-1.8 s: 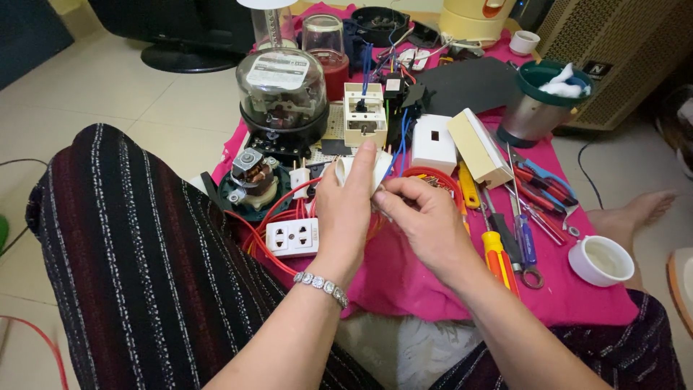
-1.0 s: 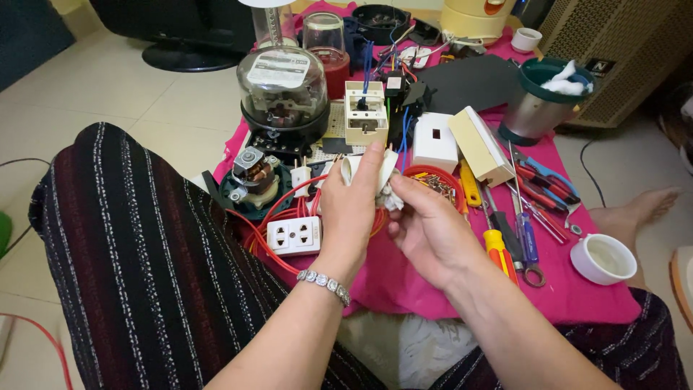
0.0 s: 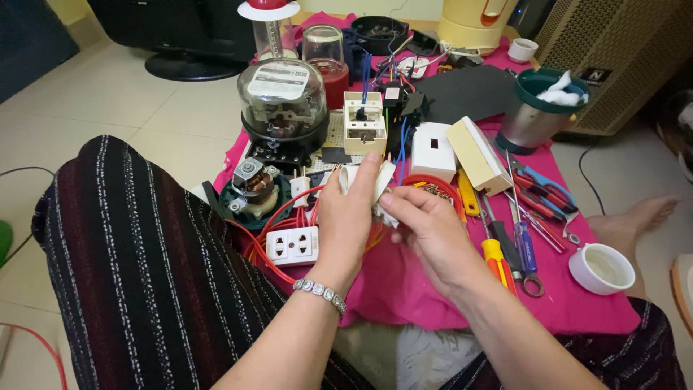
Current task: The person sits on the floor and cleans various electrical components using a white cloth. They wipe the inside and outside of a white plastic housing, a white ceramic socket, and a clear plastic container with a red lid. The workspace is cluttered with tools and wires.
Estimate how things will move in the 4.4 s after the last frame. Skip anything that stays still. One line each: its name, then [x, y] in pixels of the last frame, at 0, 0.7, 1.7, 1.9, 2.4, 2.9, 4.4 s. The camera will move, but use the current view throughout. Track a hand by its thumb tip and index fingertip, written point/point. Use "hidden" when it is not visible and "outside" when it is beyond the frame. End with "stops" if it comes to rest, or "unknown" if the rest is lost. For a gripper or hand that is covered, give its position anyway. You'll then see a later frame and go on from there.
white lamp socket with yellow wires: [367, 181] [364, 182] [363, 187] [343, 173] [339, 181] [347, 184] [360, 185]
small crumpled white cloth: [387, 212] [379, 208] [395, 196] [423, 178] [401, 189] [379, 191] [367, 208]
left hand: [382, 154]/[369, 177] [378, 155]/[365, 178] [359, 144]/[359, 174] [310, 139]/[345, 158] [315, 166]/[341, 175] [331, 176]/[349, 170] [334, 159]/[340, 168]
right hand: [382, 196]/[375, 198] [377, 213]/[371, 213] [400, 182]/[389, 182] [425, 171]/[421, 169] [411, 182]/[406, 181] [381, 195]/[380, 183] [359, 220]/[358, 202]

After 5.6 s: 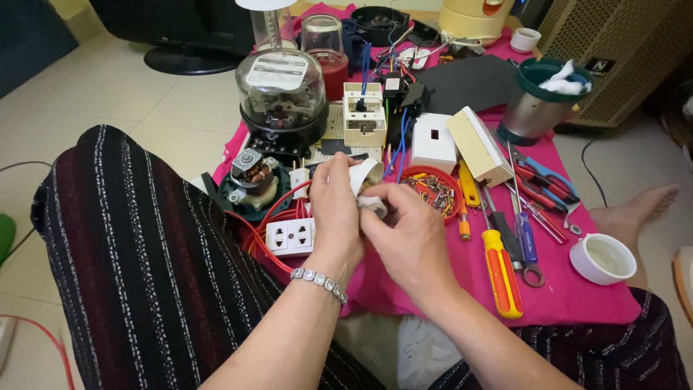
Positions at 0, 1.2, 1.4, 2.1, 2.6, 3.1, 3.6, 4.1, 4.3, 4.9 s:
right hand: [363, 216]/[360, 200] [365, 212]/[361, 195] [362, 201]/[370, 183] [366, 218]/[364, 193] [364, 218]/[360, 195] [361, 220]/[359, 196] [358, 217]/[355, 195] [361, 211]/[360, 189] stops

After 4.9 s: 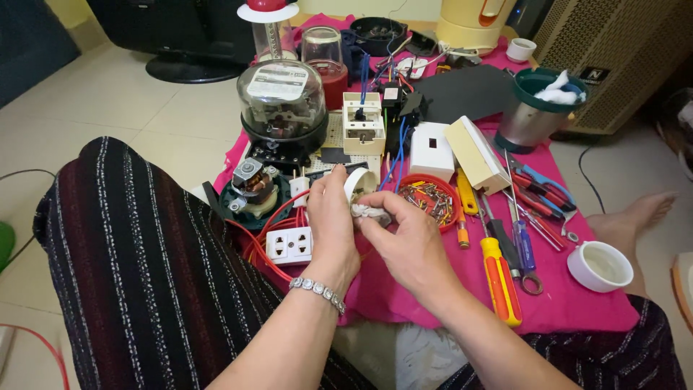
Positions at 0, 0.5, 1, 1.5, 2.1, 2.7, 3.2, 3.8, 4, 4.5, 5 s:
left hand: [340, 164]/[345, 176] [340, 169]/[347, 179] [344, 169]/[348, 179] [340, 171]/[344, 179] [340, 170]/[344, 178] [343, 169]/[347, 176] [346, 169]/[351, 177] [345, 169]/[349, 176] [344, 168]/[351, 179] [348, 172]/[353, 181] [354, 169]/[361, 180]
right hand: [361, 227]/[354, 206] [363, 225]/[353, 209] [364, 226]/[355, 210] [368, 229]/[358, 215] [363, 226]/[354, 210] [364, 227]/[355, 210] [364, 221]/[356, 207] [365, 226]/[357, 211] [365, 228]/[358, 211] [367, 227]/[358, 212] [368, 215]/[365, 201]

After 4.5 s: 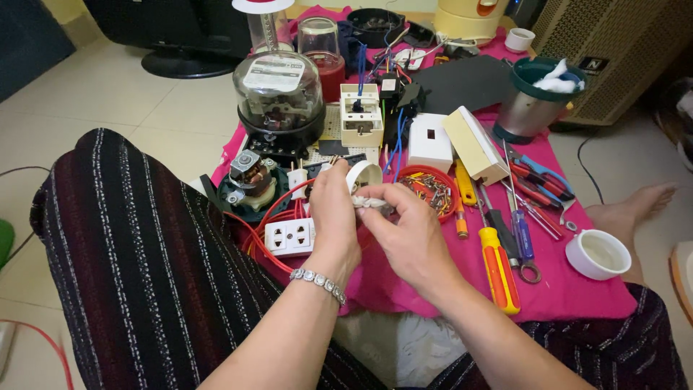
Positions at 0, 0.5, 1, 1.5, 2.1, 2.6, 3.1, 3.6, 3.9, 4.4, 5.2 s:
small crumpled white cloth: [370, 203] [374, 201] [398, 188] [407, 184] [408, 182] [401, 193] [410, 181] [395, 187] [400, 194] [398, 200] [392, 185]
left hand: [345, 160]/[350, 170] [351, 157]/[358, 169] [326, 154]/[355, 168] [322, 169]/[355, 178] [326, 173]/[361, 185] [328, 161]/[366, 178] [345, 144]/[369, 163] [364, 139]/[370, 125] [330, 138]/[353, 139] [309, 140]/[355, 141] [346, 144]/[372, 137]
right hand: [364, 215]/[355, 200] [365, 203]/[362, 190] [394, 184]/[397, 163] [405, 174]/[405, 168] [419, 171]/[417, 164] [386, 201]/[394, 176] [404, 181]/[409, 164] [391, 181]/[387, 173] [373, 194]/[372, 183] [371, 200]/[372, 193] [370, 176]/[369, 174]

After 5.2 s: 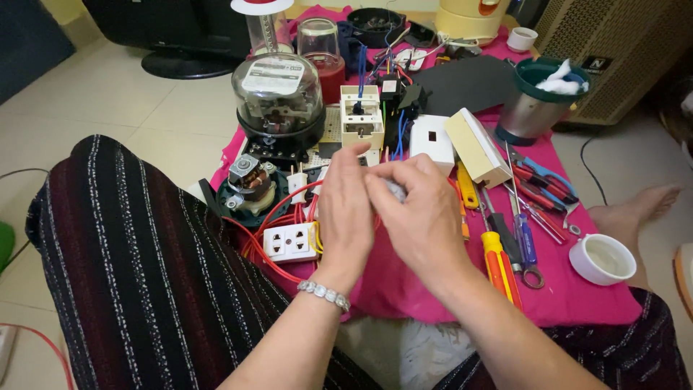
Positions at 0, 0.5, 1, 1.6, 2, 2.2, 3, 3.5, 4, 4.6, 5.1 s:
white lamp socket with yellow wires: [366, 184] [382, 192] [392, 198] [402, 205] [405, 192] [403, 190] [413, 193] [409, 187] [419, 194] [395, 173] [396, 176]
small crumpled white cloth: [393, 191] [404, 180] [404, 189] [412, 178] [418, 170] [414, 167] [403, 173] [408, 174] [405, 186] [403, 200] [399, 203]
left hand: [346, 151]/[372, 142] [386, 161]/[364, 116] [397, 165]/[370, 113] [411, 174]/[393, 122] [395, 169]/[396, 188] [391, 167]/[389, 169] [416, 174]/[394, 145] [403, 164]/[377, 140] [430, 184]/[405, 138] [369, 155]/[387, 141] [367, 154]/[386, 160]
right hand: [371, 182]/[369, 180] [390, 174]/[383, 171] [405, 179]/[391, 175] [405, 179]/[391, 187] [407, 171]/[403, 168] [407, 166]/[399, 168] [418, 160]/[409, 167] [411, 168]/[405, 161] [417, 155]/[409, 164] [401, 179]/[383, 190] [394, 187]/[393, 173]

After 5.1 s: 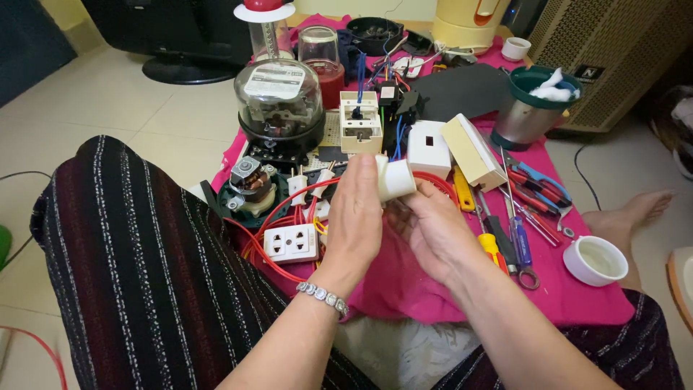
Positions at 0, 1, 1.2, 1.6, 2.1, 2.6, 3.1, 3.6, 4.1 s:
white lamp socket with yellow wires: [393, 179] [387, 183] [393, 187] [382, 193] [384, 195] [375, 192] stops
left hand: [365, 157]/[383, 163] [352, 157]/[380, 165] [363, 159]/[385, 172] [368, 150]/[380, 176] [373, 147]/[380, 178] [360, 147]/[372, 175] [355, 145]/[370, 176] [363, 146]/[375, 175] [348, 148]/[363, 172]
right hand: [391, 190]/[391, 176] [380, 196]/[387, 189] [391, 192]/[397, 185] [395, 205]/[393, 192] [395, 204]/[395, 188] [383, 205]/[386, 193] [385, 205]/[388, 191] [387, 205]/[390, 187] [388, 193]/[391, 175]

